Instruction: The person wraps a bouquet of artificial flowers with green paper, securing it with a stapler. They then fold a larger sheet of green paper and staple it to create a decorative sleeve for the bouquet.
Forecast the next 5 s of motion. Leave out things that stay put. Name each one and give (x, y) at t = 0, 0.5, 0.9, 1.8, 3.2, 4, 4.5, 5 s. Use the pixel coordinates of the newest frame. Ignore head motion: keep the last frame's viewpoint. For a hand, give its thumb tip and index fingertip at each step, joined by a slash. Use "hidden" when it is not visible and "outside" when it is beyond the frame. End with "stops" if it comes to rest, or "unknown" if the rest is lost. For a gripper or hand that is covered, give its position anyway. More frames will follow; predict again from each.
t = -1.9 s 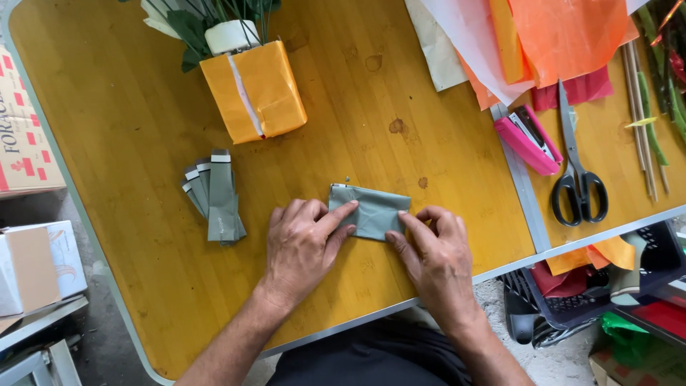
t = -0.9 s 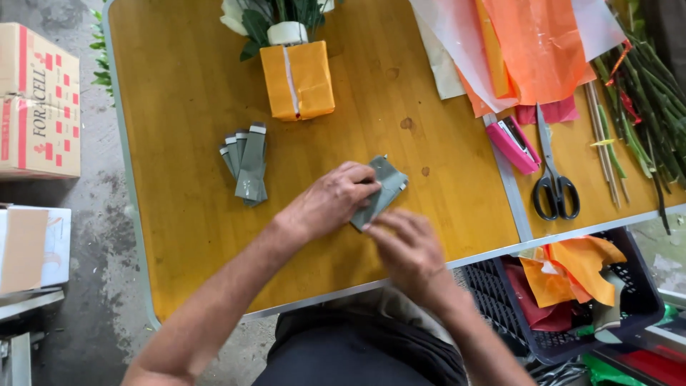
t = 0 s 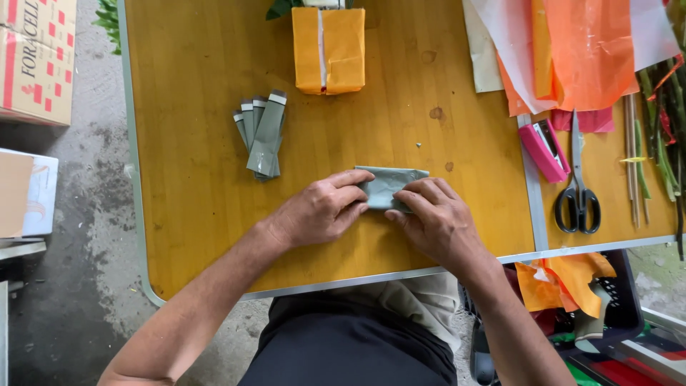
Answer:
grey-green wrapping paper with white border: (390, 189) (387, 186) (385, 186) (385, 184) (392, 205) (397, 212) stops
left hand: (367, 206)/(367, 202) (361, 196)/(358, 194) (365, 199)/(360, 175) (360, 180)/(367, 177) (369, 176)/(366, 178) (376, 183)/(379, 181) (369, 185)/(377, 191) (370, 197)/(375, 195)
right hand: (394, 204)/(396, 197) (394, 195)/(395, 183) (401, 186)/(398, 180) (406, 180)/(405, 176) (418, 184)/(411, 172) (421, 193)/(414, 177) (428, 198)/(416, 197) (422, 208)/(414, 198)

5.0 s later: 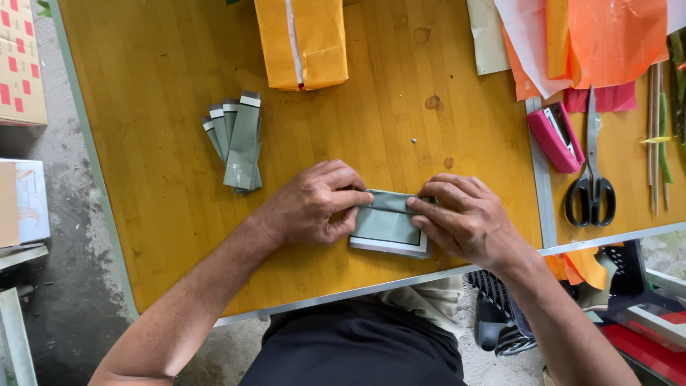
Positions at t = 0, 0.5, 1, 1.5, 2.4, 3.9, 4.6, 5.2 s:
grey-green wrapping paper with white border: (389, 222) (390, 225) (395, 242) (411, 211) (399, 195) (395, 211) stops
left hand: (362, 208)/(367, 205) (369, 207)/(375, 192) (370, 223)/(374, 220) (380, 228)/(383, 230) (371, 204)/(374, 195) (377, 215)/(377, 212) (367, 205)/(374, 201) (361, 209)/(373, 210)
right hand: (419, 217)/(410, 206) (414, 214)/(402, 189) (422, 230)/(415, 224) (435, 228)/(428, 232) (425, 199)/(421, 194) (418, 212)/(411, 211) (428, 210)/(420, 204) (438, 219)/(418, 221)

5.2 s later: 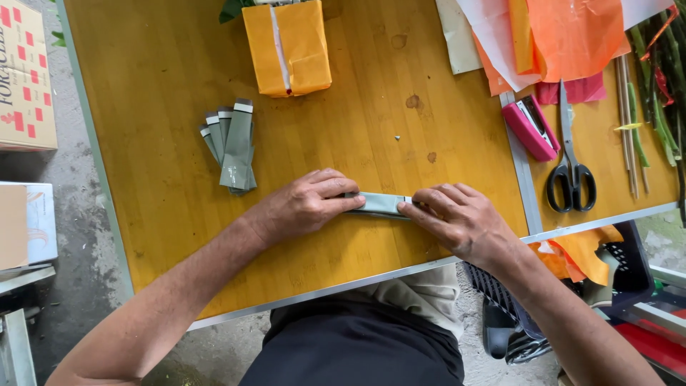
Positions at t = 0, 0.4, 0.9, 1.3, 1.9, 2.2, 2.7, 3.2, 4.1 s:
grey-green wrapping paper with white border: (379, 205) (381, 205) (381, 206) (392, 187) (384, 9) outside outside outside outside
left hand: (349, 202)/(361, 203) (357, 218)/(360, 207) (361, 212)/(358, 198) (368, 215)/(373, 202) (384, 77)/(382, 81) (345, 30)/(355, 33) (350, 27)/(361, 20) (327, 12)/(346, 3) (309, 19)/outside
right hand: (422, 207)/(403, 210) (421, 220)/(403, 211) (396, 210)/(395, 182) (404, 174)/(406, 164) outside outside outside outside outside

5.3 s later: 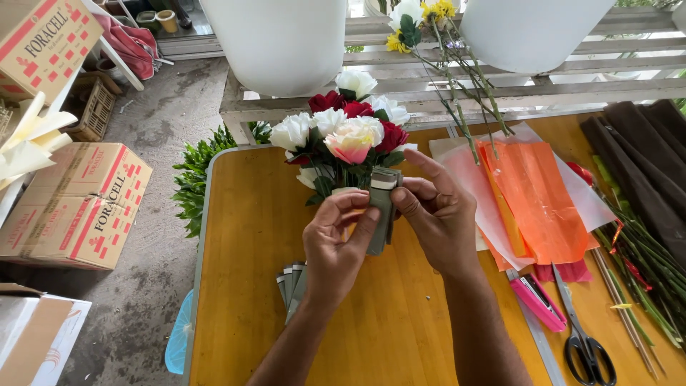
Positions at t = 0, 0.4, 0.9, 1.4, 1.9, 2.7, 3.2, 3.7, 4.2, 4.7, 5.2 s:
grey-green wrapping paper with white border: (381, 210) (376, 218) (374, 213) (359, 202) (361, 204) (368, 217) (373, 207) (371, 207) (377, 204) (368, 205) (361, 200)
left hand: (380, 212)/(368, 199) (379, 215)/(372, 213) (377, 210)/(354, 196) (368, 207)/(375, 188) (352, 200)/(363, 175) (388, 220)/(362, 196) (373, 212)/(373, 181) (379, 213)/(369, 181) (377, 210)/(382, 183) (359, 207)/(343, 180) (353, 202)/(365, 187)
right hand: (396, 193)/(408, 150) (394, 192)/(405, 155) (395, 190)/(407, 158) (369, 202)/(367, 184) (361, 210)/(373, 174) (375, 196)/(377, 182) (374, 194)/(381, 175) (383, 190)/(386, 185) (381, 189)/(391, 183) (367, 204)/(385, 178) (379, 194)/(383, 171)

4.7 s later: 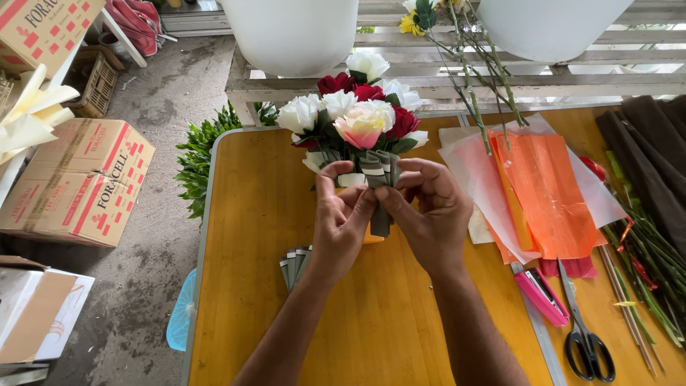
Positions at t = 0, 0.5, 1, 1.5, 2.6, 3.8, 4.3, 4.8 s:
grey-green wrapping paper with white border: (379, 192) (373, 187) (361, 186) (382, 192) (382, 223) (363, 207) (353, 212) (356, 217)
left hand: (370, 194)/(354, 165) (364, 188)/(377, 173) (365, 189)/(374, 167) (374, 204)/(359, 179) (386, 203)/(389, 194) (360, 190)/(355, 153) (356, 189)/(352, 176) (358, 198)/(355, 197)
right hand: (379, 191)/(399, 165) (392, 181)/(397, 157) (381, 189)/(384, 161) (389, 185)/(400, 161) (395, 178)/(392, 185) (371, 199)/(361, 206) stops

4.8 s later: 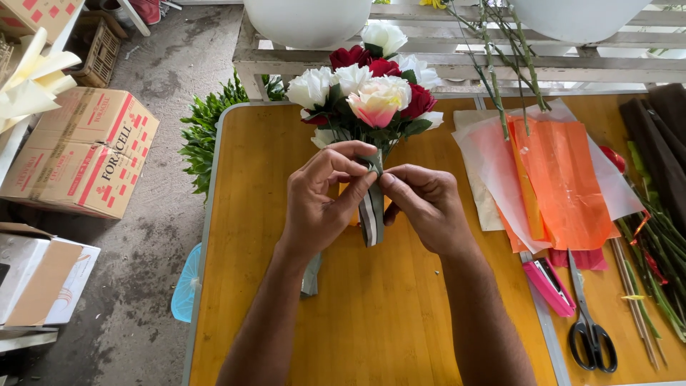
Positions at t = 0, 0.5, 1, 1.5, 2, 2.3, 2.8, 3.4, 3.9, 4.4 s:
grey-green wrapping paper with white border: (371, 198) (368, 199) (373, 200) (384, 199) (398, 194) (408, 189) (424, 182) (396, 195) (387, 165) (397, 170)
left hand: (374, 179)/(371, 177) (368, 178)/(365, 178) (377, 175)/(376, 149) (384, 178)/(386, 153) (396, 190)/(395, 175) (402, 196)/(402, 187) (426, 210)/(425, 198) (395, 180)/(375, 151) (372, 167)/(382, 149) (391, 174)/(385, 148)
right hand: (385, 176)/(374, 185) (388, 173)/(377, 175) (395, 177)/(385, 171) (410, 169)/(406, 151) (432, 162)/(436, 158) (434, 165)/(449, 153) (451, 162)/(461, 159) (422, 176)/(420, 151) (378, 185)/(390, 158) (404, 169)/(405, 155)

